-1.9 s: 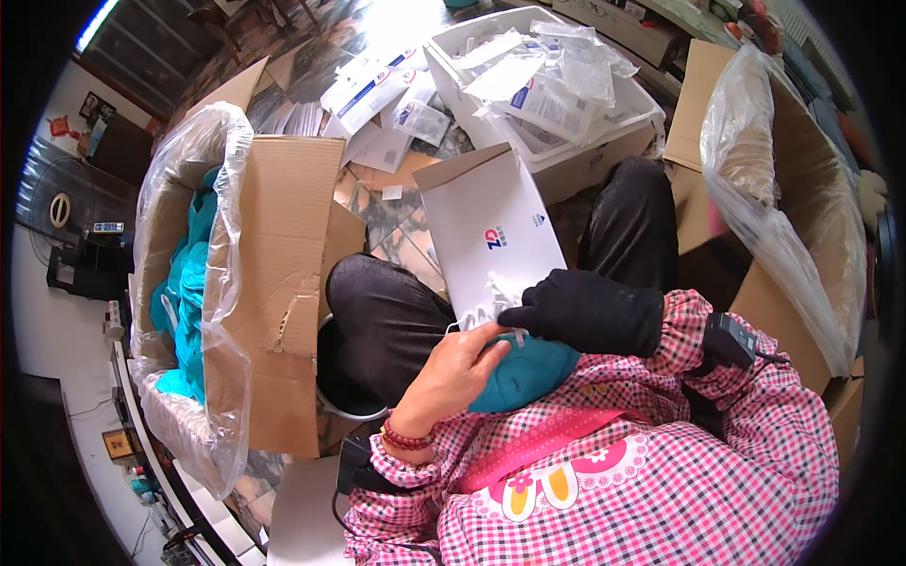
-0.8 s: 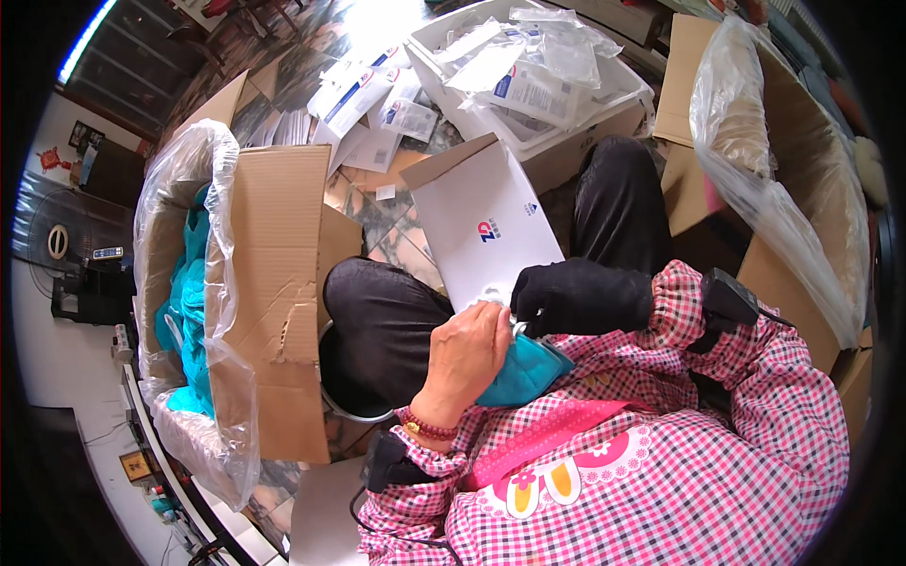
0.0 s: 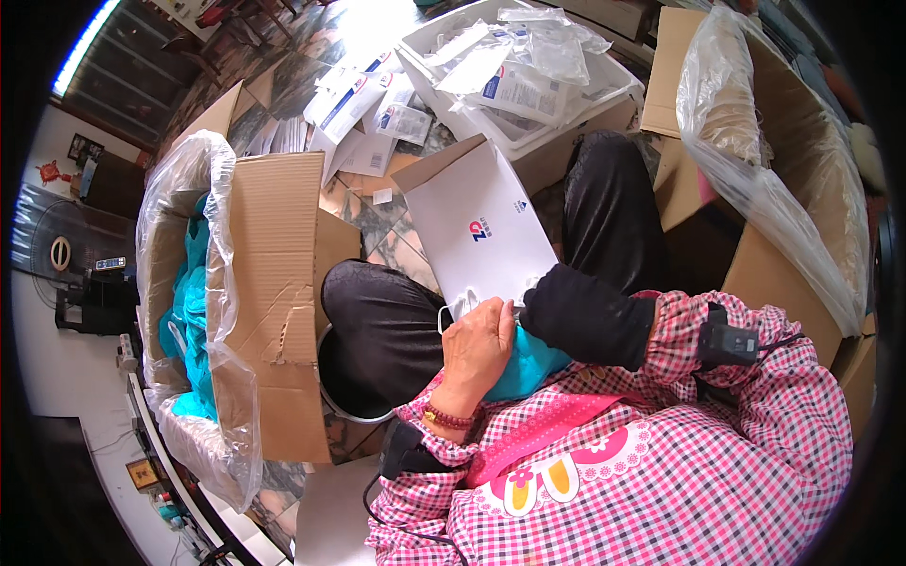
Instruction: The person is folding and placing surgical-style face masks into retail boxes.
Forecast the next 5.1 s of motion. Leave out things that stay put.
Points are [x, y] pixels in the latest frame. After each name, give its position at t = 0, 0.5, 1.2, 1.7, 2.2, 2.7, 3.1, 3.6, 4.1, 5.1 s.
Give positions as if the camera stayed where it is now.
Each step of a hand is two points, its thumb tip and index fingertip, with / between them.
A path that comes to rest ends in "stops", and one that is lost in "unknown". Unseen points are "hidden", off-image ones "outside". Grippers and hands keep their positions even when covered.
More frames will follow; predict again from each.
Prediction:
stack of teal face masks: [527, 362] [521, 358] [493, 367] [445, 339] [433, 380] [444, 381] [455, 379] [475, 386] [488, 384] [467, 353]
bundle of white elastic straps: [515, 308] [540, 315] [489, 296] [509, 369] [464, 328] [481, 339] [482, 346] [485, 332] [493, 335] [514, 363]
left hand: [510, 307]/[502, 317] [506, 308]/[502, 319] [471, 304]/[469, 312] [404, 289]/[418, 304] [366, 315]/[416, 306] [397, 323]/[421, 289] [439, 339]/[439, 340] [466, 354]/[460, 341] [466, 326]/[460, 339] [434, 306]/[441, 312]
right hand: [546, 326]/[539, 316] [545, 393]/[554, 376] [495, 325]/[490, 315] [527, 439]/[521, 435] [466, 364]/[449, 311] [473, 379]/[483, 350] [486, 369]/[496, 349] [499, 343]/[488, 330] [507, 359]/[503, 349] [507, 362]/[510, 372]

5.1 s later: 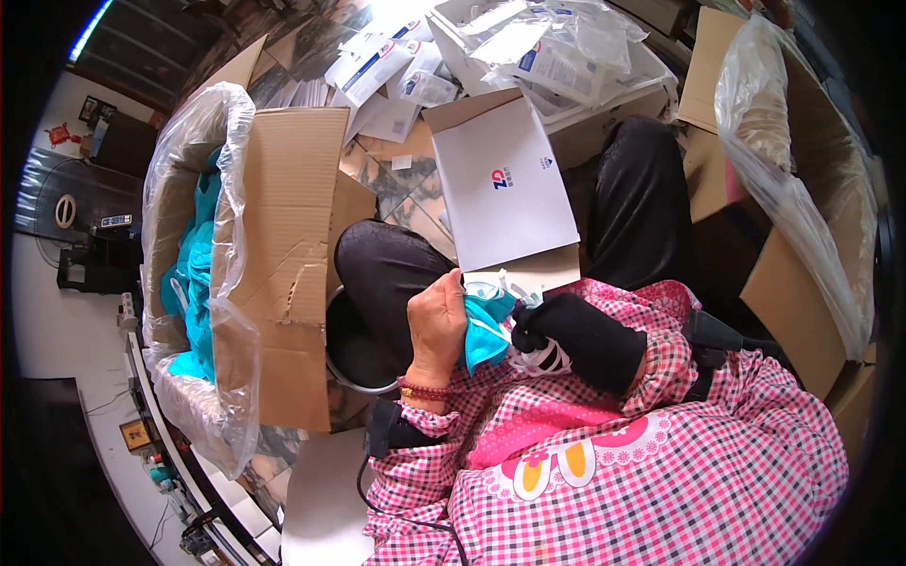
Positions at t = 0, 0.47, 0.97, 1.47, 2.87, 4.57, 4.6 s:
stack of teal face masks: [486, 325] [516, 355] [503, 348] [486, 324] [508, 364] [464, 341] [464, 342]
bundle of white elastic straps: [535, 340] [537, 279] [536, 292] [542, 332] [513, 315] [528, 289] [529, 289]
left hand: [455, 273]/[460, 281] [499, 300]/[491, 313] [485, 297]/[482, 300] [455, 275]/[459, 286] [495, 308]/[486, 312] [445, 302]/[436, 292] [451, 308]/[437, 292]
right hand: [528, 338]/[530, 349] [525, 287]/[517, 300] [529, 303]/[534, 285] [527, 321]/[531, 339] [524, 323]/[511, 305] [536, 284]/[520, 281] [536, 285]/[519, 283]

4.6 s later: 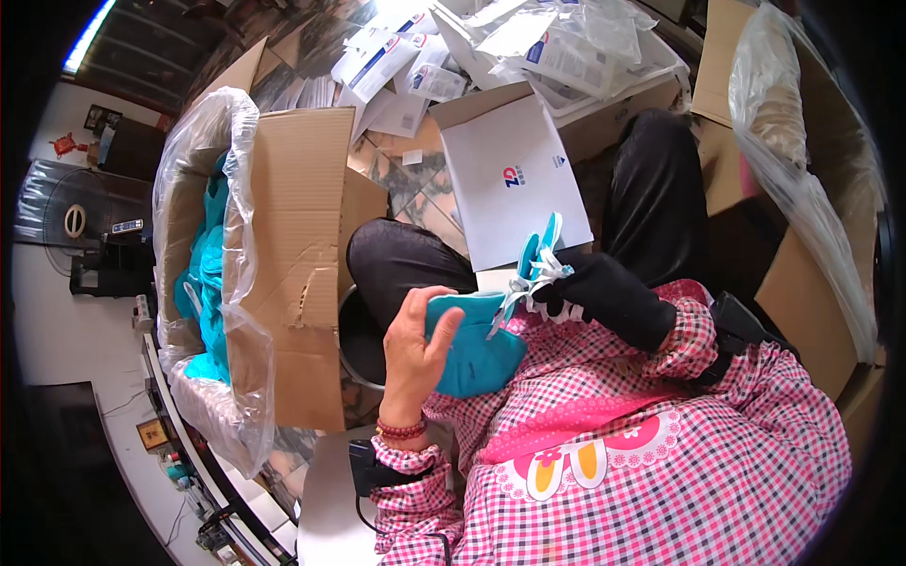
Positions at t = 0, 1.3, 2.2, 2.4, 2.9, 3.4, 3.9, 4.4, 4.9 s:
stack of teal face masks: [476, 345] [498, 365] [440, 303] [342, 289] [181, 269] hidden hidden hidden hidden
small bunch of teal face masks: [539, 249] [525, 262] [526, 406] [511, 331] [526, 307] [568, 293] [505, 281] [519, 320] [531, 313]
bundle of white elastic straps: [541, 290] [513, 330] [540, 338] [546, 340] [560, 323] [582, 229] [562, 321] [563, 253] [577, 295]
left hand: [462, 310]/[448, 293] [482, 354]/[484, 344] [413, 286]/[408, 295] [296, 282]/[307, 290] [478, 310]/[465, 225] [554, 291]/[539, 261] [477, 219]/[483, 233] [488, 257]/[491, 283] [496, 262]/[496, 278]
right hand: [548, 286]/[531, 283] [526, 343]/[506, 317] [525, 419]/[511, 405] [544, 363]/[536, 350] [558, 361]/[549, 344] [561, 259]/[551, 248] [545, 350]/[562, 329] [561, 229]/[550, 228] [584, 241]/[585, 259]

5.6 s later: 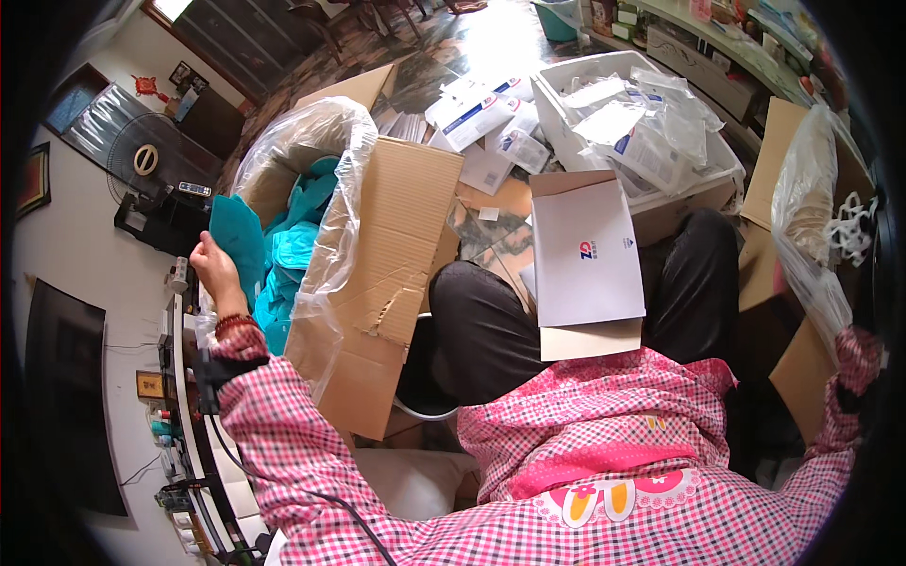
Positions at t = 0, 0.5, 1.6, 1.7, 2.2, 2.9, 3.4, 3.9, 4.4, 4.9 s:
bundle of white elastic straps: [849, 229] [866, 217] hidden hidden hidden hidden hidden hidden hidden hidden
white retail box with logo: [587, 259] [587, 259] [589, 260] [588, 260] [583, 250] [584, 260] [583, 277] stops
single teal mask with white straps: hidden hidden [604, 261] [604, 261] [604, 261] [604, 261] [604, 261] [582, 271] [607, 274] [584, 204]
left hand: [207, 229]/[211, 241] [372, 228]/[354, 207] [534, 260]/[509, 257] [514, 259]/[493, 258] [538, 287]/[503, 253] [542, 289]/[501, 273] [541, 321]/[532, 329] [553, 340]/[538, 340] [555, 297]/[556, 292] [556, 306]/[554, 292]
right hand: [858, 250]/[855, 238] [865, 238]/[867, 227] [713, 246]/[716, 237] [689, 252]/[693, 244] [643, 257]/[638, 246] [642, 292]/[624, 277] [645, 321]/[635, 309] [591, 286]/[581, 256] [590, 300]/[584, 290] [596, 234]/[589, 210]

